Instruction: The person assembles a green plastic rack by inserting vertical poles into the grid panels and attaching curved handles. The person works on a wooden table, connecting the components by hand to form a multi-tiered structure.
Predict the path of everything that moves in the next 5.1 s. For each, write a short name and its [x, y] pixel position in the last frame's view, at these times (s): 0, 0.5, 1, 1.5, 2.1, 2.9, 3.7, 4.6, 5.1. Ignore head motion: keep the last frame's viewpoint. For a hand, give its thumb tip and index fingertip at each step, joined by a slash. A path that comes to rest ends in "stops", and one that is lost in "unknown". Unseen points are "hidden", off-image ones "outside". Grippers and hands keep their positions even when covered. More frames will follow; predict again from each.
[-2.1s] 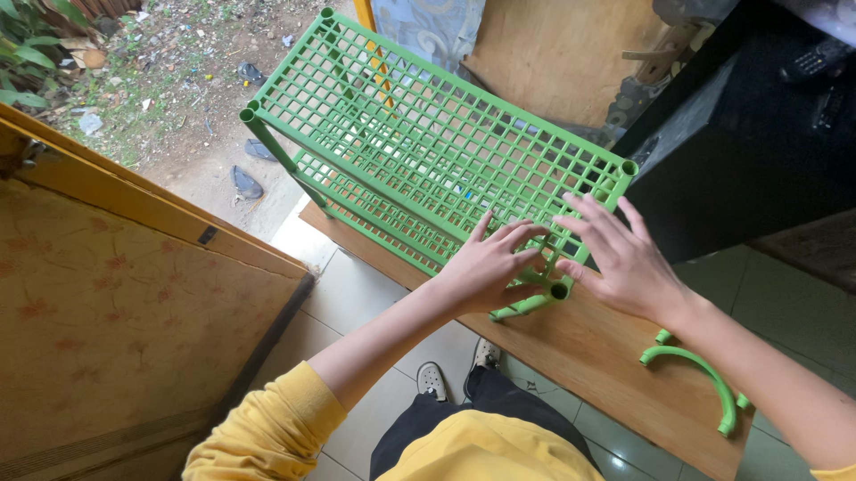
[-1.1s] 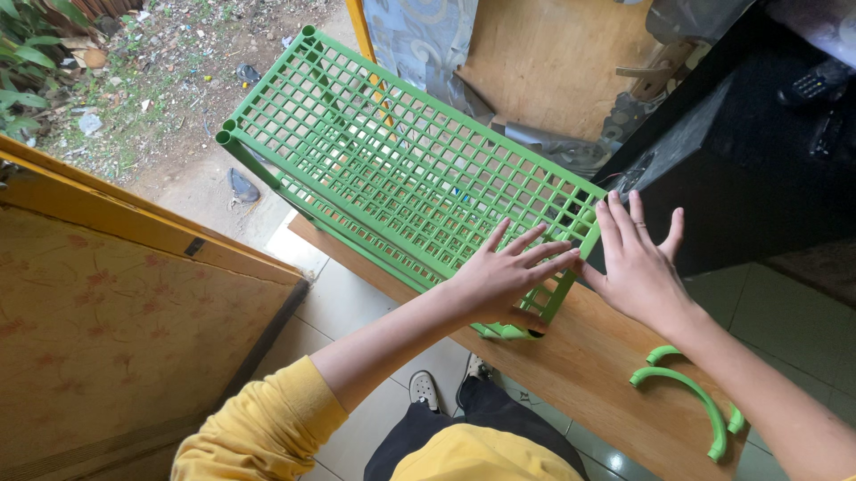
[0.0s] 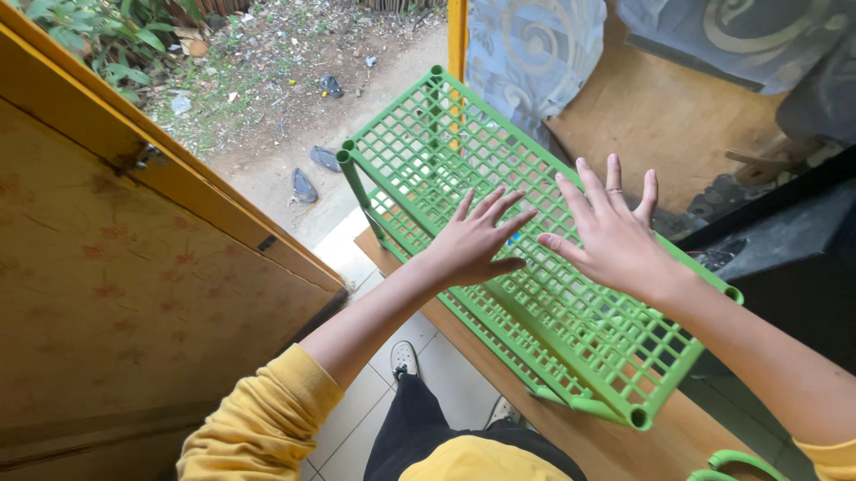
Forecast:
green plastic grid rack: [522, 254] [522, 254] [522, 254] [512, 217] [513, 208] stops
left hand: [525, 269]/[535, 209] [412, 164]/[416, 112] [407, 136]/[410, 88] [420, 122]/[421, 88] [410, 111]/[423, 83] [405, 108]/[413, 80] [410, 115]/[419, 84] [411, 118]/[426, 85] [407, 120]/[418, 95]
right hand: [545, 241]/[565, 177] [440, 135]/[451, 83] [437, 103]/[442, 58] [455, 86]/[447, 78] [460, 68]/[456, 75] [451, 69]/[446, 77] [457, 76]/[455, 88] [462, 98]/[452, 66] [464, 96]/[451, 64]

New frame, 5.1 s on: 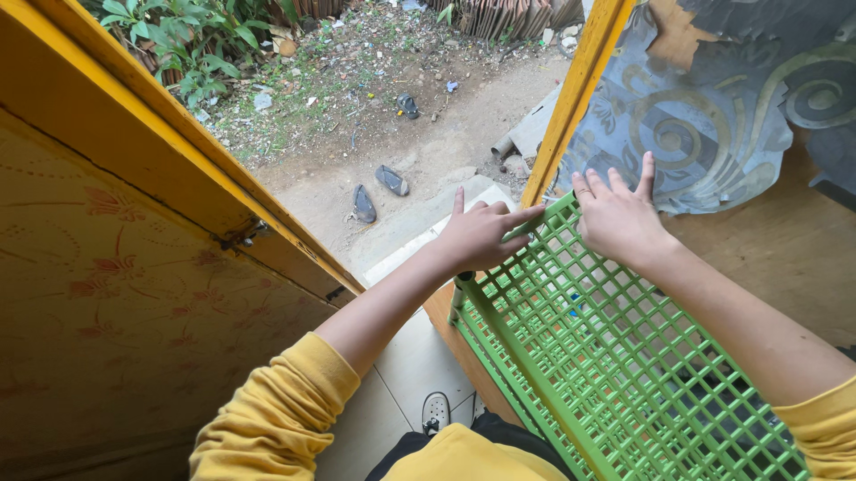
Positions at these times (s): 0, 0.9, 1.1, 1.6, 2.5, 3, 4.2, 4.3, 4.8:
green plastic grid rack: [618, 350] [610, 355] [610, 356] [611, 353] [616, 349] [611, 347] [589, 339] stops
left hand: [527, 241]/[543, 211] [470, 303]/[476, 269] [471, 303]/[475, 270] [450, 295]/[463, 265] [487, 259]/[480, 221] [486, 260]/[478, 219] [542, 243]/[539, 203] [542, 243]/[539, 203] [539, 233]/[533, 199]
right hand: [593, 213]/[583, 172] [470, 265]/[475, 265] [469, 269]/[474, 267] [477, 265]/[466, 244] [591, 192]/[570, 192] [585, 195]/[567, 199] [534, 180]/[551, 211] [535, 181]/[552, 209] [543, 168]/[545, 182]

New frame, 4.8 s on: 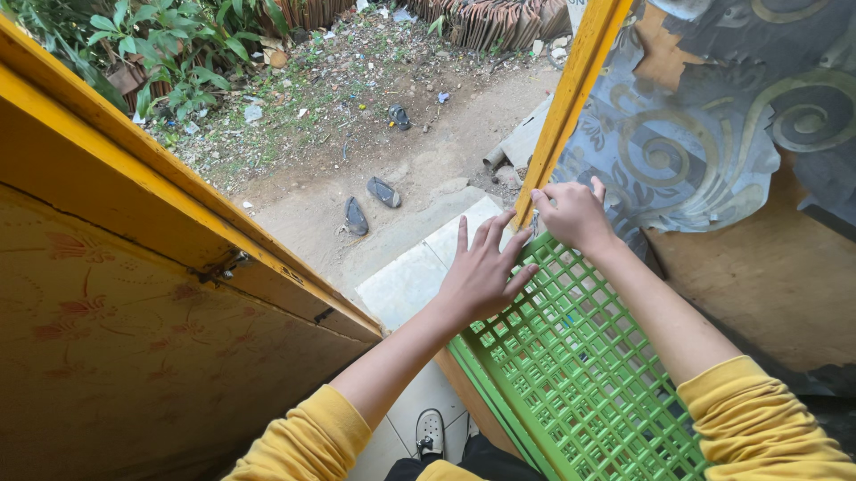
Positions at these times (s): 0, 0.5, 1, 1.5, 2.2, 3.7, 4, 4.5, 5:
green plastic grid rack: [588, 371] [588, 376] [588, 377] [589, 381] [589, 400] outside stops
left hand: [535, 266]/[527, 229] [511, 249]/[501, 216] [507, 245]/[496, 217] [529, 275]/[523, 233] [544, 302]/[538, 251] [552, 321]/[547, 267] [565, 338]/[558, 286] outside outside
right hand: [537, 194]/[540, 206] [541, 193]/[543, 200] [552, 175]/[538, 200] [559, 188]/[565, 192] [563, 194]/[567, 187] [588, 334]/[614, 292] [640, 425]/[674, 378] outside outside

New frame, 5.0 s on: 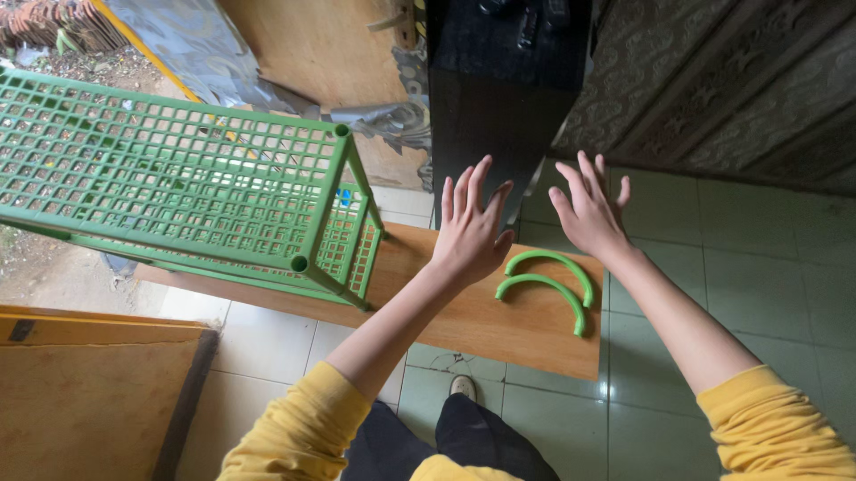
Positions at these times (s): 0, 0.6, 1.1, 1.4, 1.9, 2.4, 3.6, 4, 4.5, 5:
green curved handle: [548, 282] [548, 282] [543, 290] [537, 287] [512, 278] [502, 275] [357, 181] [316, 189] [316, 194] [312, 197]
left hand: [510, 233]/[506, 180] [507, 299]/[508, 273] [499, 314]/[502, 283] [494, 313]/[493, 284] [479, 316]/[474, 286] [470, 306]/[456, 273] [369, 252]/[334, 234] [334, 258]/[296, 245] [342, 260]/[304, 242] [350, 266]/[310, 248]
right hand: [553, 193]/[560, 165] [576, 293]/[584, 279] [566, 315]/[574, 300] [562, 307]/[572, 298] [533, 303]/[543, 299] [516, 287]/[525, 281] [400, 150]/[407, 128] [359, 146]/[361, 129] [365, 144]/[362, 126] [362, 139]/[351, 120]

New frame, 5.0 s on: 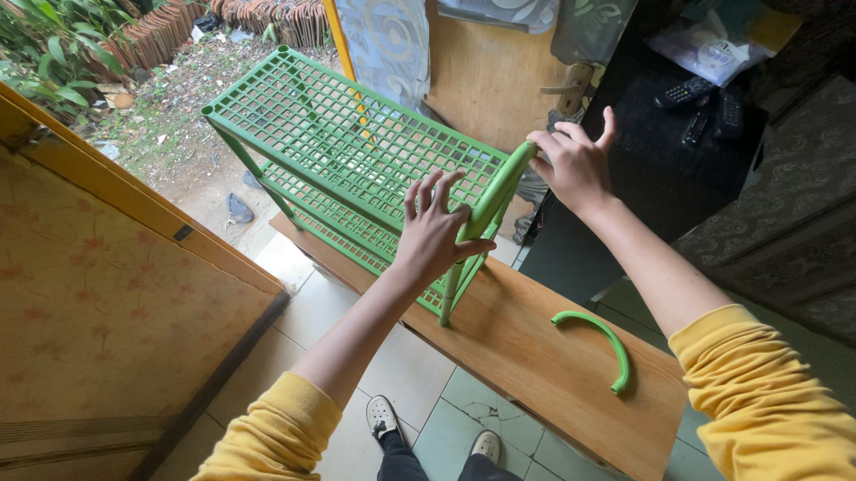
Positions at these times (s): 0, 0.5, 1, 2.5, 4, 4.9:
green curved handle: [607, 331] [607, 331] [607, 331] [598, 312] [275, 286] [216, 26]
left hand: [494, 250]/[464, 225] [497, 253]/[465, 224] [589, 282]/[590, 214] [561, 350]/[569, 308] [240, 322]/[230, 300] [197, 88]/[181, 80]
right hand: [530, 158]/[530, 140] [529, 163]/[529, 144] [591, 214]/[596, 192] [628, 350]/[643, 348] [316, 297]/[302, 274] [256, 13]/outside

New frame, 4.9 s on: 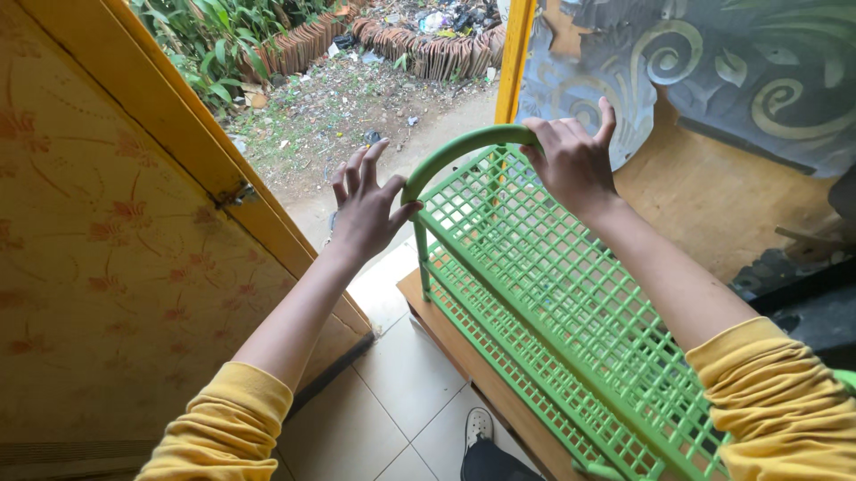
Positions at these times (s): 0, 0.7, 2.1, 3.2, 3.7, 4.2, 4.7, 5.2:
green curved handle: [461, 144] [451, 117] [465, 100] [458, 100] [461, 97] [465, 92] [463, 145] [463, 145]
left hand: [420, 209]/[404, 194] [423, 192]/[403, 181] [484, 128]/[465, 113] [476, 126]/[465, 118] [476, 124]/[466, 120] [478, 123]/[468, 112] [539, 154]/[531, 120] outside/[854, 366]
right hand: [522, 146]/[527, 123] [498, 128]/[498, 104] [500, 130]/[500, 114] [501, 135]/[500, 123] [501, 135]/[499, 120] [505, 146]/[515, 113] [646, 187]/[661, 144] outside/[855, 328]

